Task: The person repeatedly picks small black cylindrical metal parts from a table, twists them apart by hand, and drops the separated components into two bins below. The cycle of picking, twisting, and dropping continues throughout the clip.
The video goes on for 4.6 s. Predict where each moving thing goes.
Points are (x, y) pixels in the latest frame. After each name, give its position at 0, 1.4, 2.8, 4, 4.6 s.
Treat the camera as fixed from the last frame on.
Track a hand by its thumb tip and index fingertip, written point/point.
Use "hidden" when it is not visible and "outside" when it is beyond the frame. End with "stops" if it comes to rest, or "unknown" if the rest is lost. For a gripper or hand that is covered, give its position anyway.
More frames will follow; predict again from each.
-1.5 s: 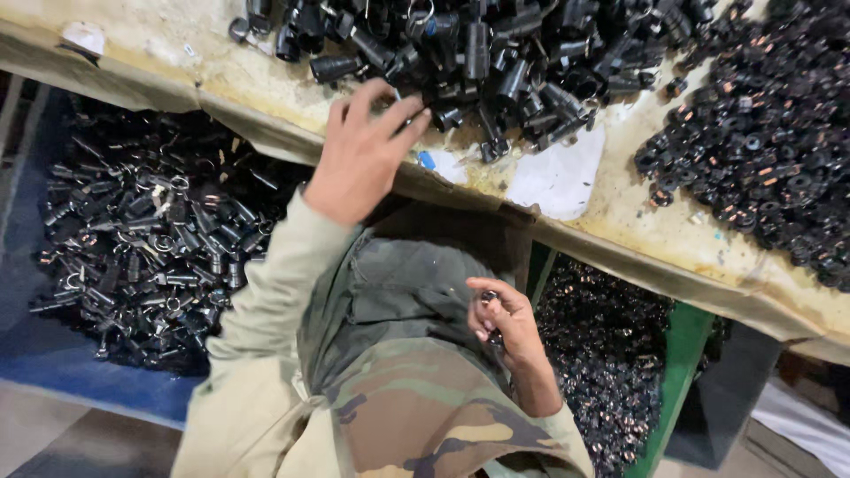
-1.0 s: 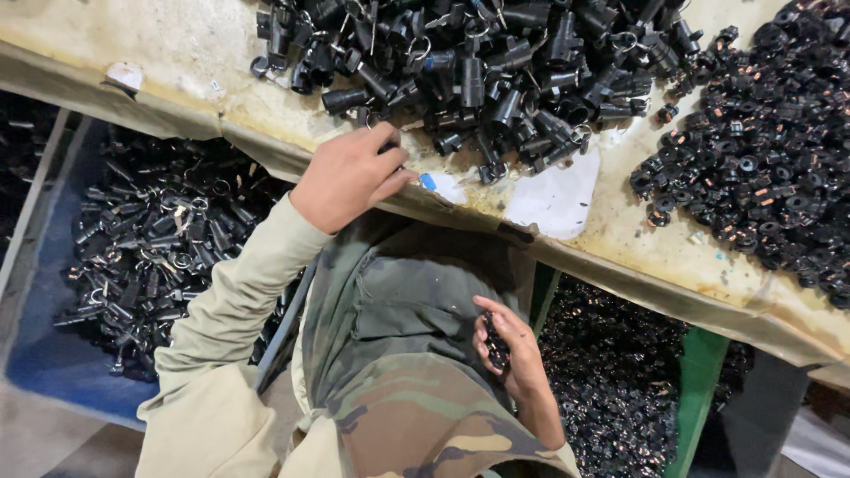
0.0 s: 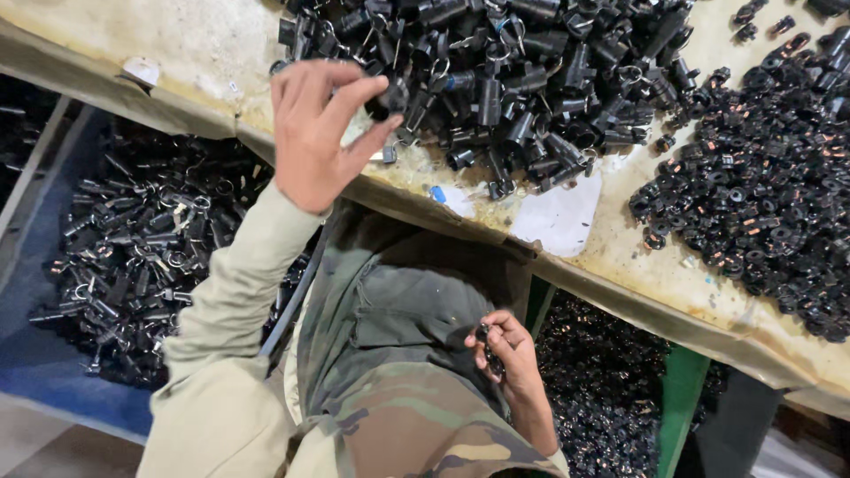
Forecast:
black lock cylinder with keys: (390, 97) (454, 302) hidden hidden hidden
black lock cylinder with keys: hidden hidden (322, 98) (457, 318) (273, 253)
handful of small black switch caps: (490, 351) (492, 317) (495, 349) (499, 325) (484, 333)
left hand: (392, 126)/(379, 89) (445, 317)/(470, 281) (333, 106)/(313, 82) (455, 338)/(471, 282) (279, 250)/(279, 243)
right hand: (493, 331)/(487, 327) (471, 304)/(477, 297) (512, 333)/(482, 330) (467, 325)/(468, 317) (484, 302)/(466, 295)

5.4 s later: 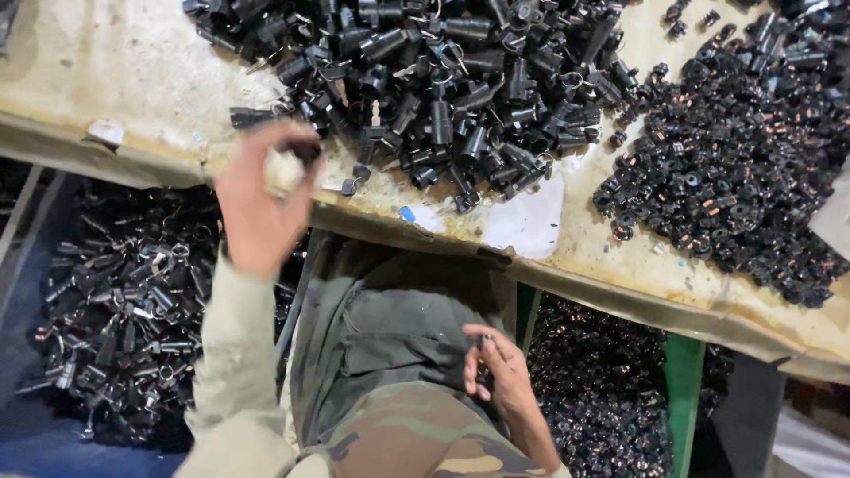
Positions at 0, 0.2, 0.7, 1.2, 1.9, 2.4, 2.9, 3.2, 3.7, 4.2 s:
black lock cylinder with keys: (303, 150) (432, 280) (436, 326) (421, 333) hidden hidden hidden hidden hidden hidden
black lock cylinder with keys: (250, 118) (250, 118) (250, 118) (250, 118) (237, 104) (361, 190) (442, 314) (432, 324) (210, 315) hidden
handful of small black switch caps: (485, 361) (466, 353) (481, 330) (467, 334) (457, 338) (456, 354) (480, 325) (473, 339) (484, 364) (481, 332)
left hand: (322, 170)/(307, 142) (433, 300)/(448, 254) (439, 344)/(451, 292) (417, 346)/(419, 308) (268, 122)/(263, 84) (361, 210)/(349, 168) (444, 346)/(456, 290) (433, 351)/(441, 297) (223, 300)/(213, 300) (246, 286)/(195, 253)
right hand: (488, 341)/(468, 332) (466, 353)/(448, 347) (452, 332)/(450, 324) (442, 331)/(440, 328) (452, 351)/(445, 330) (455, 357)/(451, 349) (458, 321)/(463, 313) (448, 342)/(449, 331) (479, 332)/(460, 336) (481, 307)/(467, 305)

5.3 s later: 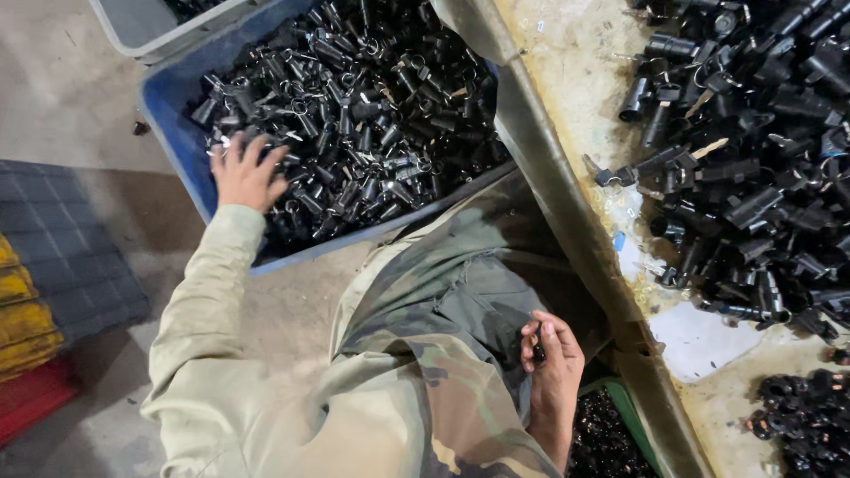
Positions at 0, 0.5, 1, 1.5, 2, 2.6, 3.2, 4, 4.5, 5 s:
handful of small black switch caps: (538, 347) (536, 362) (549, 380) (574, 347) (567, 331) (571, 351) (567, 346) (568, 377) (566, 381) (570, 366)
left hand: (296, 174)/(295, 132) (539, 154)/(553, 126) (548, 167)/(563, 126) (426, 164)/(422, 144) (302, 191)/(300, 168) (490, 135)/(512, 79) (378, 176)/(392, 138) (548, 156)/(578, 133) (454, 192)/(442, 167) (368, 202)/(372, 168)
right hand: (549, 324)/(538, 313) (551, 349)/(538, 334) (566, 358)/(564, 341) (589, 324)/(583, 307) (578, 308)/(570, 293) (582, 328)/(579, 313) (579, 320)/(574, 306) (582, 355)/(579, 340) (579, 359)/(577, 342) (581, 344)/(578, 328)

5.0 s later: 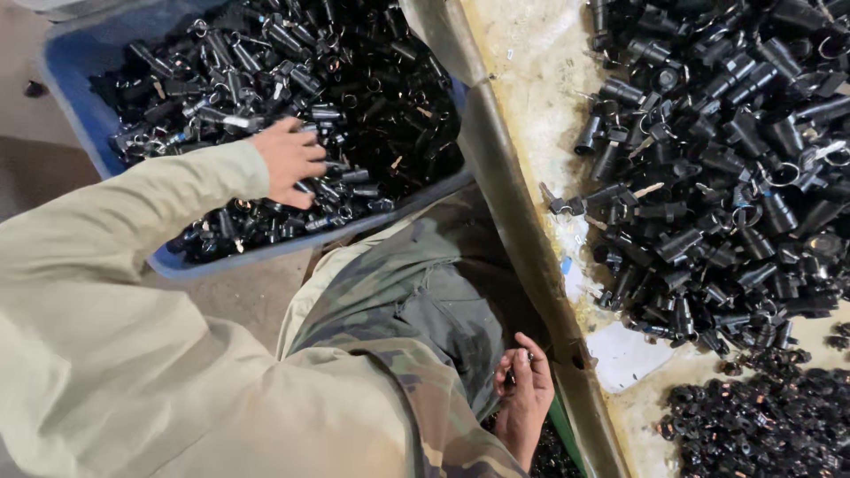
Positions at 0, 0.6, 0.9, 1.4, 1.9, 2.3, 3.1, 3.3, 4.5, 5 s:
handful of small black switch caps: (511, 374) (517, 369) (515, 371) (512, 369) (509, 352) (503, 342) (498, 357) (499, 360) (494, 343) (491, 343)
left hand: (321, 207)/(328, 171) (430, 100)/(431, 69) (407, 120)/(399, 81) (367, 139)/(354, 110) (299, 165)/(296, 127) (235, 178)/(238, 136) (355, 73)/(363, 2) (339, 67)/outside unknown
right hand: (522, 354)/(520, 338) (526, 347)/(525, 333) (525, 352)/(525, 336) (522, 349)/(521, 333) (519, 330)/(516, 313) (510, 318)/(507, 303) (505, 334)/(503, 319) (508, 338)/(507, 323) (498, 317)/(496, 304) (497, 319)/(494, 303)

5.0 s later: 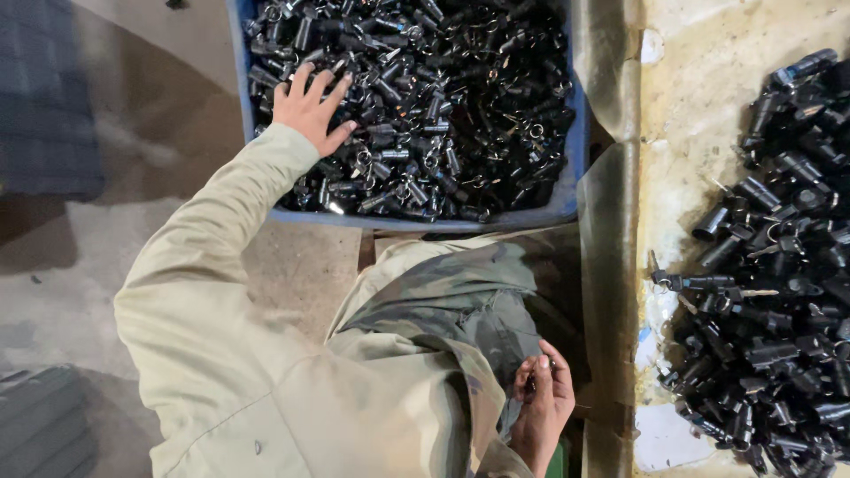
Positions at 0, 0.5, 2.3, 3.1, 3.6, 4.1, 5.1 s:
handful of small black switch caps: (530, 381) (528, 380) (524, 418) (516, 416) (522, 422) (521, 419) (535, 403)
left hand: (373, 120)/(367, 53) (354, 172)/(351, 123) unknown
right hand: (544, 361)/(543, 345) (542, 358)/(542, 344) (540, 400)/(541, 386) (535, 396)/(535, 383) (538, 404)/(538, 391) (538, 402)/(537, 389) (551, 384)/(550, 369)

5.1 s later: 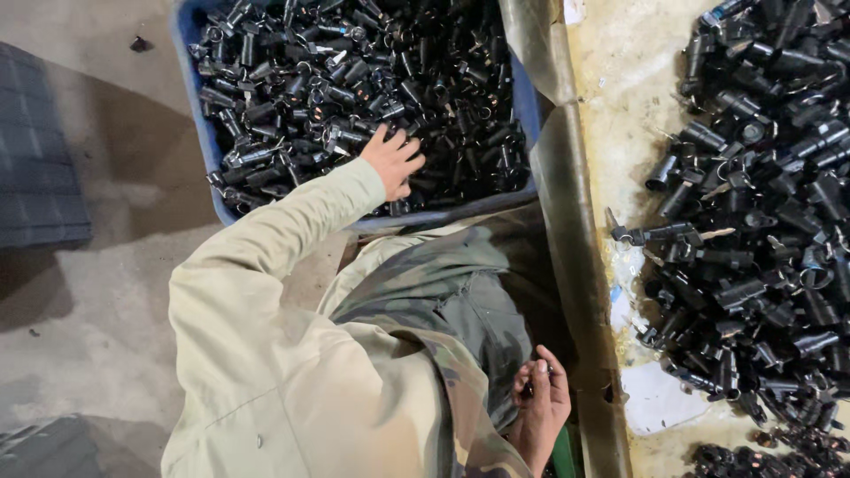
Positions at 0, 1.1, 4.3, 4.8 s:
left hand: (414, 188)/(437, 150) (410, 75)/(419, 32) unknown
right hand: (542, 364)/(540, 349) (538, 366)/(537, 352) (513, 418)/(514, 414) (523, 432)/(530, 429)

